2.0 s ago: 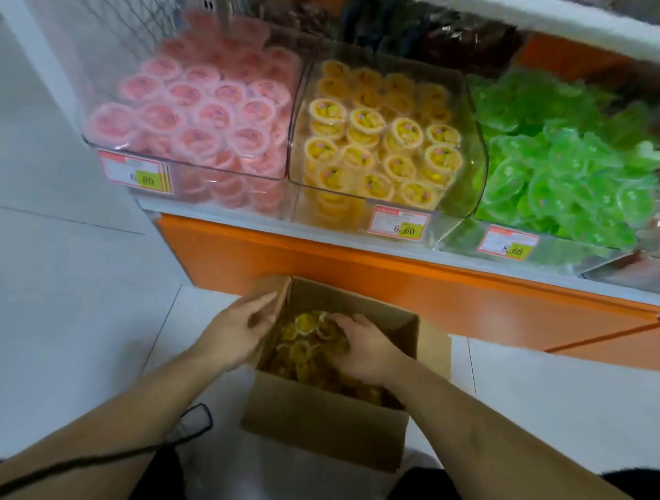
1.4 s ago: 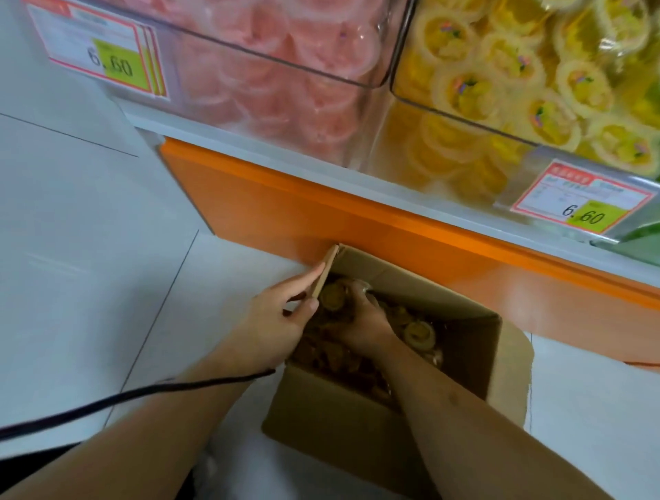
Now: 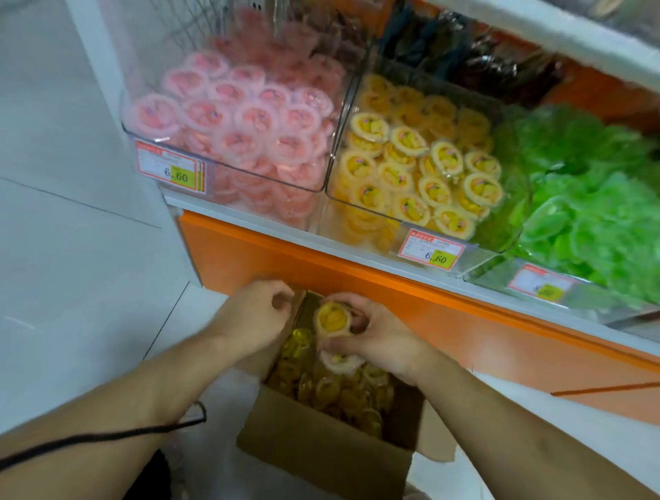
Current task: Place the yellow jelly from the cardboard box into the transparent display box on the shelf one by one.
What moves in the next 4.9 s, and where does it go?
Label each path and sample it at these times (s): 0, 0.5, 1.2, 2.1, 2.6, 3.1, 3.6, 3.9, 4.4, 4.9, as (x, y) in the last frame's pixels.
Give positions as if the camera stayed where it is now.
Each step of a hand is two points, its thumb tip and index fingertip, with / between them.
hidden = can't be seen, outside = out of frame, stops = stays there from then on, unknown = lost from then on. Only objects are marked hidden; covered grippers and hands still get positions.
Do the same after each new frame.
yellow jelly cup: (332, 319) (405, 233) (476, 177) (487, 159) (437, 184) (446, 181) (446, 175) (441, 172) (441, 169) hidden
yellow jelly cup: (340, 359) (354, 308) (384, 198) (379, 189) (377, 188) (378, 197) (379, 198) (375, 200) (379, 198) (392, 171)
left hand: (290, 300)/(300, 292) (386, 170)/(434, 227) (405, 162)/(409, 188) (399, 158)/(400, 179) (396, 158)/(390, 177) (402, 169)/(399, 185) (398, 171)/(399, 188) (393, 174)/(396, 191) (398, 170)/(399, 188) (393, 141)/(416, 155)
right hand: (322, 348)/(322, 303) (388, 276)/(392, 178) (455, 198)/(478, 155) (505, 137)/(507, 148) (439, 168)/(452, 169) (446, 201)/(448, 179) (444, 166)/(454, 137) (435, 163)/(440, 133) (431, 167)/(439, 131) (422, 195)/(420, 153)

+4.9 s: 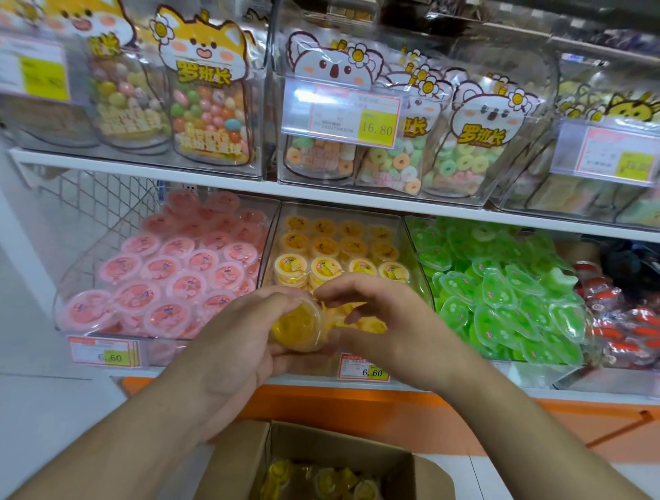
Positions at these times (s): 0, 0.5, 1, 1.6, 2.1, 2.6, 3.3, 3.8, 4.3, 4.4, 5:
yellow jelly cup: (299, 325) (296, 317) (325, 302) (313, 305) (324, 294) (327, 292) hidden hidden hidden hidden hidden
yellow jelly cup: hidden hidden (266, 291) (274, 304) (260, 295) (272, 299) (299, 285) (293, 293) (288, 291) stops
left hand: (293, 301)/(317, 305) (292, 294)/(324, 305) (263, 273)/(286, 277) (293, 299)/(298, 289) (276, 292)/(282, 289) (278, 299)/(294, 283) (288, 319)/(277, 265) (267, 326)/(273, 278) (268, 325)/(278, 287) (270, 326)/(279, 289) (268, 339)/(279, 302)
right hand: (330, 337)/(319, 304) (314, 349)/(309, 321) (343, 296)/(332, 282) (309, 336)/(305, 290) (315, 312)/(328, 289) (331, 304)/(326, 282) (287, 304)/(303, 283) (280, 312)/(287, 285) (293, 314)/(289, 287) (290, 316)/(284, 280) (319, 335)/(307, 291)

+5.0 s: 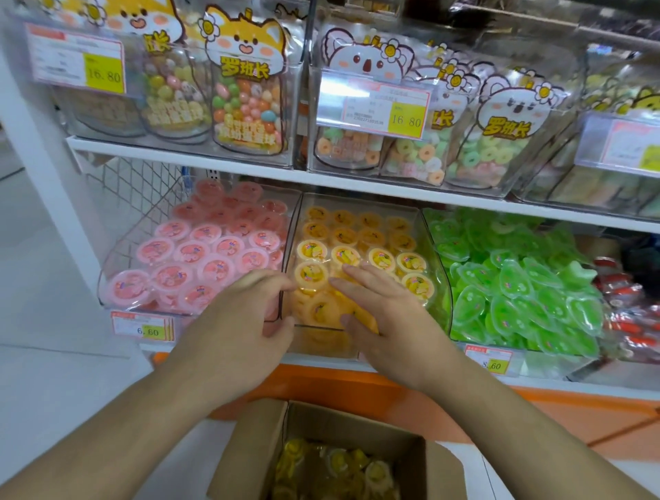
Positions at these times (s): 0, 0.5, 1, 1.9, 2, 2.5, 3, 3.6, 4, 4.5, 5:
yellow jelly cup: hidden hidden hidden hidden hidden (344, 456) (358, 363) (357, 307) (403, 307) stops
yellow jelly cup: hidden hidden hidden hidden hidden (352, 497) (345, 397) (323, 341) (317, 348) (320, 351) (324, 354)
yellow jelly cup: hidden hidden hidden hidden hidden (329, 476) (319, 350) (314, 298) (310, 303) (315, 307) (320, 308)
left hand: (295, 317)/(305, 284) (277, 439)/(283, 406) (276, 453)/(280, 415) (276, 452)/(282, 415) (276, 453)/(282, 415) (273, 435)/(279, 433) (306, 324)/(343, 346) (306, 275)/(334, 290) (300, 280)/(322, 291) (306, 281)/(325, 294) (311, 285)/(329, 293)
right hand: (341, 317)/(330, 276) (352, 467)/(339, 429) outside/(353, 448) (358, 487)/(348, 479) (362, 484)/(351, 485) (330, 462)/(329, 452) (334, 365)/(331, 348) (351, 317)/(347, 291) (396, 331)/(412, 311) (391, 331)/(406, 314) (398, 323)/(403, 306)

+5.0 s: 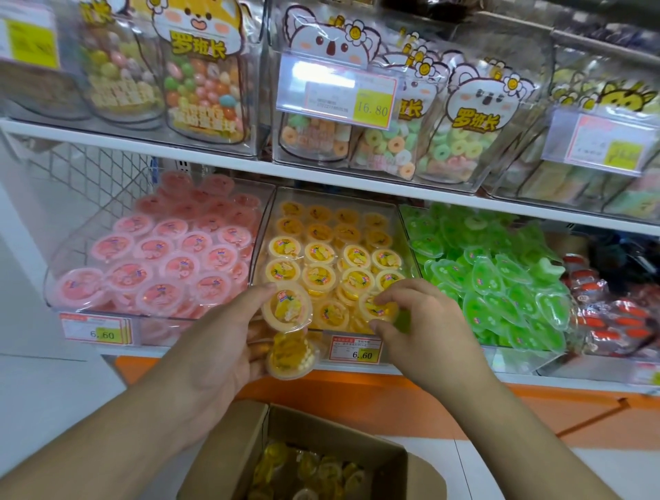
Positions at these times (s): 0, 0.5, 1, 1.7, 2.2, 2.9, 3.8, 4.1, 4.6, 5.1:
yellow jelly cup: (291, 356) (311, 344) (339, 307) (344, 300) (335, 309) (339, 309) hidden hidden hidden (339, 307)
yellow jelly cup: (287, 308) (287, 301) (294, 307) (296, 317) (286, 317) (293, 314) (300, 302) stops
left hand: (277, 284)/(297, 292) (271, 285)/(300, 290) (303, 306)/(307, 282) (315, 316)/(320, 295) (306, 315)/(313, 295) (314, 333)/(294, 294) (260, 295)/(263, 279) (266, 303)/(265, 272) (263, 307)/(265, 278) (274, 410)/(282, 392)
right hand: (370, 322)/(376, 304) (314, 363)/(304, 322) (347, 302)/(343, 288) (330, 321)/(351, 284) (325, 327)/(340, 296) (344, 313)/(335, 293) (297, 324)/(304, 297) (292, 334)/(298, 305) (306, 329)/(306, 295) (310, 417)/(302, 389)

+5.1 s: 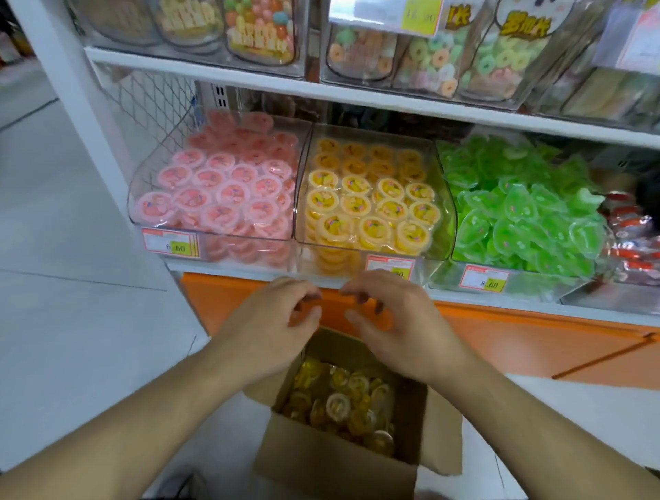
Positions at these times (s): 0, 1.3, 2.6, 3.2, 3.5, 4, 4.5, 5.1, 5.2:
yellow jelly cup: hidden hidden (345, 273) (340, 254) (335, 248) (325, 233) (297, 256) (308, 246) (314, 237)
yellow jelly cup: hidden hidden (376, 279) (370, 260) (371, 280) (359, 268) hidden hidden hidden
yellow jelly cup: hidden hidden (300, 303) (288, 285) (279, 275) (274, 269) (245, 288) (254, 295) (264, 286)
left hand: (321, 306)/(326, 295) (290, 354)/(293, 337) (333, 257)/(342, 260) (345, 244)/(339, 241) (335, 234)/(331, 232) (329, 219)/(322, 216) (300, 244)/(299, 242) (301, 233)/(312, 241) (306, 220)/(315, 231)
right hand: (351, 312)/(344, 290) (342, 412)/(336, 389) (333, 304)/(340, 231) (339, 283)/(349, 221) (343, 255)/(351, 256) (361, 263)/(353, 263) (360, 305)/(349, 301) (298, 277)/(311, 237) (305, 265)/(324, 230)

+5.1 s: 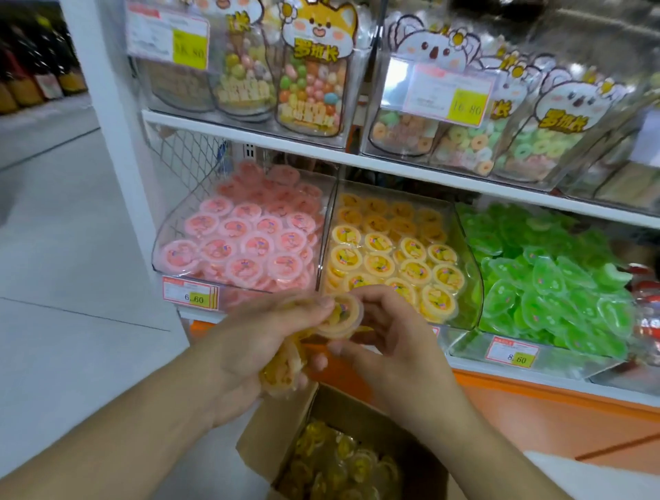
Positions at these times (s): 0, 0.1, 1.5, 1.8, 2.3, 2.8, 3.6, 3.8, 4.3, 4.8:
yellow jelly cup: (339, 314) (347, 307) (348, 194) stops
yellow jelly cup: hidden hidden (273, 244) (250, 267) (370, 296) (392, 227) (377, 199) stops
yellow jelly cup: (282, 368) (293, 358) (259, 284) (236, 327) (313, 357) (312, 282) (323, 232) (343, 233) (387, 232) (408, 207)
left hand: (336, 304)/(344, 310) (343, 291)/(348, 300) (289, 235)/(297, 227) (280, 271)/(277, 247) (368, 258)/(362, 313) (329, 240)/(333, 269) (336, 230)/(331, 229) (343, 218)/(349, 232) (375, 218)/(378, 244) (356, 242)/(343, 206)
right hand: (327, 348)/(344, 306) (336, 336)/(357, 300) (358, 199)/(354, 188) (351, 251)/(342, 224) (349, 319)/(369, 274) (387, 230)/(396, 223) (388, 213)/(386, 195) (367, 240)/(371, 222) (384, 248)/(395, 228) (406, 202)/(412, 203)

